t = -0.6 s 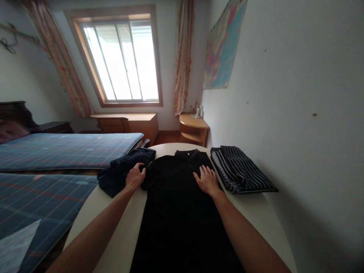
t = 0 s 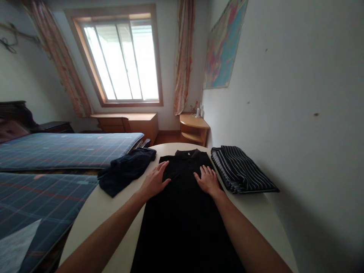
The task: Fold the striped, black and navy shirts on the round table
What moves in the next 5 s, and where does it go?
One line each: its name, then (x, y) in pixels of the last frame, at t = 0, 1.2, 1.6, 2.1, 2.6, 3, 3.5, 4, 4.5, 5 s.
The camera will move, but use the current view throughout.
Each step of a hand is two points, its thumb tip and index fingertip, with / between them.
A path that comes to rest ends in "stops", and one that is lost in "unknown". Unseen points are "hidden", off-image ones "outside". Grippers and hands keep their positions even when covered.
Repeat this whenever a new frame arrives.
black polo shirt: (182, 203) (181, 200) (180, 201) (179, 200) (178, 200) (179, 200) (187, 201) (196, 206) (194, 207) (189, 200)
left hand: (168, 178)/(169, 162) (150, 186)/(155, 183) (155, 184)/(156, 187) (150, 183)/(152, 179) (150, 185)/(152, 183) (153, 187)/(157, 177) (172, 185)/(174, 175) (188, 197)/(189, 187) (187, 203)/(186, 186) (171, 218)/(174, 207)
right hand: (195, 173)/(201, 167) (164, 154)/(166, 156) (160, 162)/(161, 162) (156, 164)/(162, 157) (152, 165)/(161, 159) (159, 166)/(160, 160) (172, 161)/(168, 157) (188, 166)/(186, 163) (187, 175)/(187, 172) (186, 170)/(186, 170)

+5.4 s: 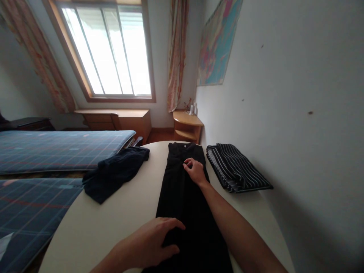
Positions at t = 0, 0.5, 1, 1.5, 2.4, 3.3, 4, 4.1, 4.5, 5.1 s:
black polo shirt: (187, 200) (187, 203) (186, 202) (185, 201) (187, 214) (186, 215) (186, 212) (186, 212) (186, 208) (186, 214)
left hand: (174, 252)/(185, 230) (188, 260)/(200, 255) (185, 254)/(194, 216) (181, 241)/(194, 220) outside outside outside outside (160, 268)/(176, 264) (150, 250)/(168, 240)
right hand: (184, 165)/(184, 164) (184, 168)/(183, 166) (179, 170)/(185, 163) (183, 177)/(184, 168) outside/(199, 269) outside outside outside/(184, 271) outside/(193, 256) (215, 260)/(206, 260)

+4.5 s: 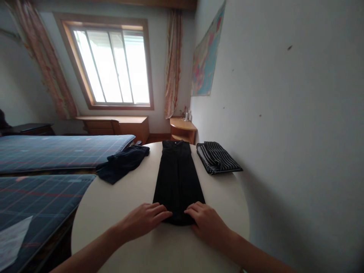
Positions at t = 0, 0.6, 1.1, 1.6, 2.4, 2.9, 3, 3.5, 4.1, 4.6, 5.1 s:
black polo shirt: (179, 182) (178, 182) (177, 172) (177, 190) (177, 190) (175, 187) (175, 186) (175, 186) (176, 186) (176, 187) (178, 190)
left hand: (160, 217)/(171, 214) (154, 203)/(166, 198) (162, 175)/(168, 171) (161, 198)/(165, 194) (163, 178)/(165, 178) (164, 181)/(168, 177) (164, 182)/(168, 178) (165, 183)/(170, 176) (164, 184)/(170, 177) (165, 183)/(170, 177) (165, 181)/(168, 178)
right hand: (194, 223)/(184, 213) (196, 205)/(191, 208) (186, 172)/(184, 170) (187, 194)/(185, 190) (181, 171)/(179, 171) (158, 155)/(163, 155) (159, 155)/(162, 154) (157, 153)/(162, 154) (158, 152)/(161, 153) (155, 161)/(160, 156) (180, 169)/(182, 170)

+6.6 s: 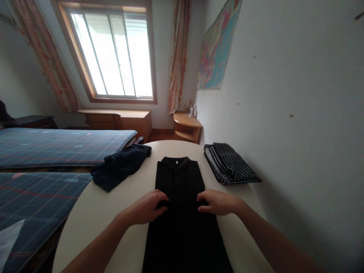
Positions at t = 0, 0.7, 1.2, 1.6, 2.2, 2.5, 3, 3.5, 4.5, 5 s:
black polo shirt: (182, 211) (181, 191) (180, 192) (179, 192) (175, 203) (175, 201) (176, 201) (173, 196) (174, 195) (176, 187)
left hand: (164, 208)/(169, 205) (166, 151)/(167, 149) (163, 159)/(165, 155) (162, 159)/(162, 154) (165, 165)/(167, 158) (164, 161)/(167, 153) (177, 175)/(173, 162) (179, 200)/(185, 184) (182, 187)/(174, 174) (188, 192)/(184, 175)
right hand: (200, 211)/(198, 208) (195, 153)/(191, 151) (190, 158)/(188, 157) (189, 158)/(186, 155) (188, 171)/(190, 168) (194, 167)/(191, 163) (189, 165)/(186, 161) (189, 170)/(190, 167) (196, 170)/(203, 172) (198, 170)/(204, 166)

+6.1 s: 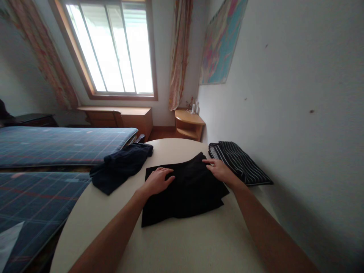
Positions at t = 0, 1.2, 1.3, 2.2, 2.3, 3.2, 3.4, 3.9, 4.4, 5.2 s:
black polo shirt: (182, 190) (163, 192) (163, 192) (188, 185) (189, 186) (190, 186) (190, 186) (192, 186) (224, 160) (238, 161)
left hand: (175, 178)/(174, 172) (150, 170)/(148, 169) (151, 170)/(147, 168) (175, 178)/(175, 169) (175, 180)/(175, 170) (174, 179)/(173, 171) (175, 180)/(170, 173) (177, 181)/(179, 172) (209, 157)/(210, 148) (217, 176)/(216, 165)
right hand: (207, 166)/(202, 161) (143, 187)/(142, 180) (146, 186)/(145, 178) (179, 187)/(178, 175) (186, 178)/(185, 172) (199, 173)/(204, 176) (199, 174)/(203, 175) (202, 174)/(204, 170) (232, 148)/(233, 144) (227, 156)/(233, 151)

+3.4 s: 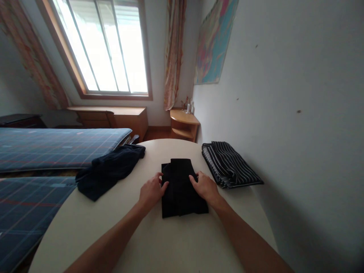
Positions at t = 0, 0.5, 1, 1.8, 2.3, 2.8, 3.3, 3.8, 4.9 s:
black polo shirt: (182, 188) (184, 188) (215, 160) (230, 161) stops
navy shirt: (109, 170) (109, 170) (109, 170) (109, 170) (109, 170) (126, 172) (160, 188) (160, 188) (157, 199)
left hand: (166, 182)/(162, 175) (169, 183)/(171, 174) (200, 158)/(202, 149) (209, 177)/(208, 166) (139, 170)/(135, 160) (149, 175)/(148, 167) (166, 179)/(169, 171) (161, 170)/(153, 157) (152, 169)/(157, 165)
right hand: (191, 176)/(196, 177) (194, 175)/(196, 171) (224, 148)/(225, 144) (219, 156)/(226, 151) (198, 158)/(197, 154) (181, 169)/(180, 168) (180, 168)/(183, 162) (172, 172)/(165, 164) (183, 176)/(182, 170)

